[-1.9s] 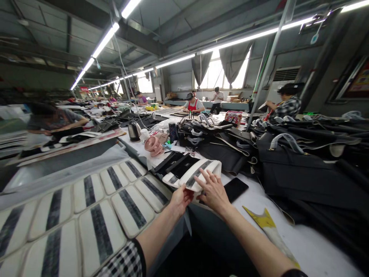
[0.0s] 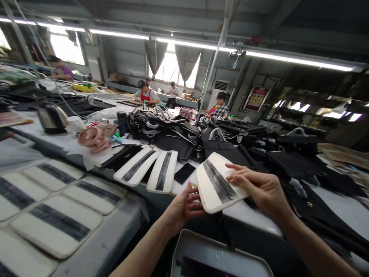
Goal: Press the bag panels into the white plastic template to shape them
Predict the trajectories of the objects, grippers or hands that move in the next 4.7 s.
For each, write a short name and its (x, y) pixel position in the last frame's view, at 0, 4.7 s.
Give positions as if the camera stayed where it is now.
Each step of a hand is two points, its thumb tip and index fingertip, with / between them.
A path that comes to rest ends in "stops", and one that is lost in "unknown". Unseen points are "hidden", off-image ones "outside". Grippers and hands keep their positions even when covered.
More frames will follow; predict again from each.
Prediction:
white plastic template with rim: (220, 260) outside
cream bag panel with black stripe: (220, 182) outside
left hand: (191, 184)/(201, 189) (170, 242)/(178, 238)
right hand: (234, 178)/(230, 184) outside/(182, 254)

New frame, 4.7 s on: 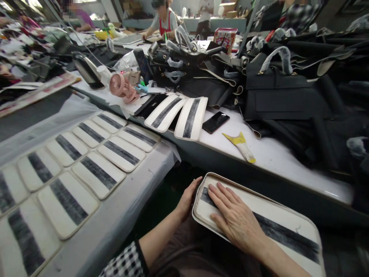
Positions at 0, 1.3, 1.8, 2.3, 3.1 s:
white plastic template with rim: (257, 225) (269, 229) stops
cream bag panel with black stripe: (258, 224) (269, 228) stops
left hand: (196, 180)/(205, 178) (205, 191)/(201, 198) (205, 189)/(199, 192) (206, 187)/(201, 190) (210, 191)/(199, 188)

